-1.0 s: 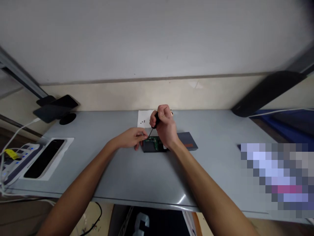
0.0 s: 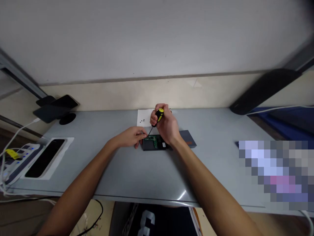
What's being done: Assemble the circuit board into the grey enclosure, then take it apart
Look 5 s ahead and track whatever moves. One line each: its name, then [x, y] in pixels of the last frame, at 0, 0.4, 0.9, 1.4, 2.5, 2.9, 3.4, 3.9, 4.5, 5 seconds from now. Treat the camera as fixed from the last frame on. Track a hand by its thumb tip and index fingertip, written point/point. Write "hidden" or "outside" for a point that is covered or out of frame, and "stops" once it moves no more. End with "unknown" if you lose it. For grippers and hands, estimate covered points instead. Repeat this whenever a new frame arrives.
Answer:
right hand: [167, 101]/[158, 111] [159, 105]/[152, 112] [158, 107]/[160, 111] [166, 103]/[160, 110] [162, 106]/[156, 112] [161, 106]/[156, 114] [163, 105]/[157, 113] [159, 107]/[154, 115] stops

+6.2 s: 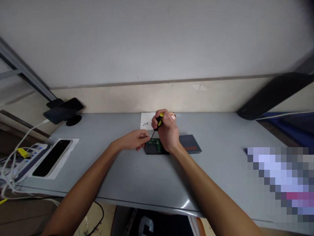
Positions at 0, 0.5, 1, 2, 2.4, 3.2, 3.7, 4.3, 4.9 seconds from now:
black and yellow screwdriver: [158, 124] [158, 123] [158, 124] [158, 125] [167, 120] [204, 109] [184, 136] [177, 133] [176, 131]
green circuit board: [158, 144] [158, 144] [158, 144] [158, 144] [158, 144] [158, 144] [158, 144] [159, 142] [168, 162]
grey enclosure lid: [188, 144] [188, 144] [188, 144] [188, 144] [188, 144] [188, 144] [181, 145] [176, 138] [174, 137]
left hand: [151, 139]/[146, 142] [151, 139]/[146, 142] [152, 139]/[146, 142] [152, 139]/[146, 142] [153, 137]/[153, 139] [160, 127]/[160, 126] [161, 154]/[163, 132] [162, 152]/[167, 136] [155, 146]/[163, 146]
right hand: [164, 111]/[158, 118] [164, 111]/[158, 118] [164, 111]/[158, 119] [165, 112]/[159, 120] [179, 106]/[170, 114] [212, 98]/[196, 106] [180, 148]/[172, 129] [173, 144]/[166, 129] [171, 141]/[167, 129]

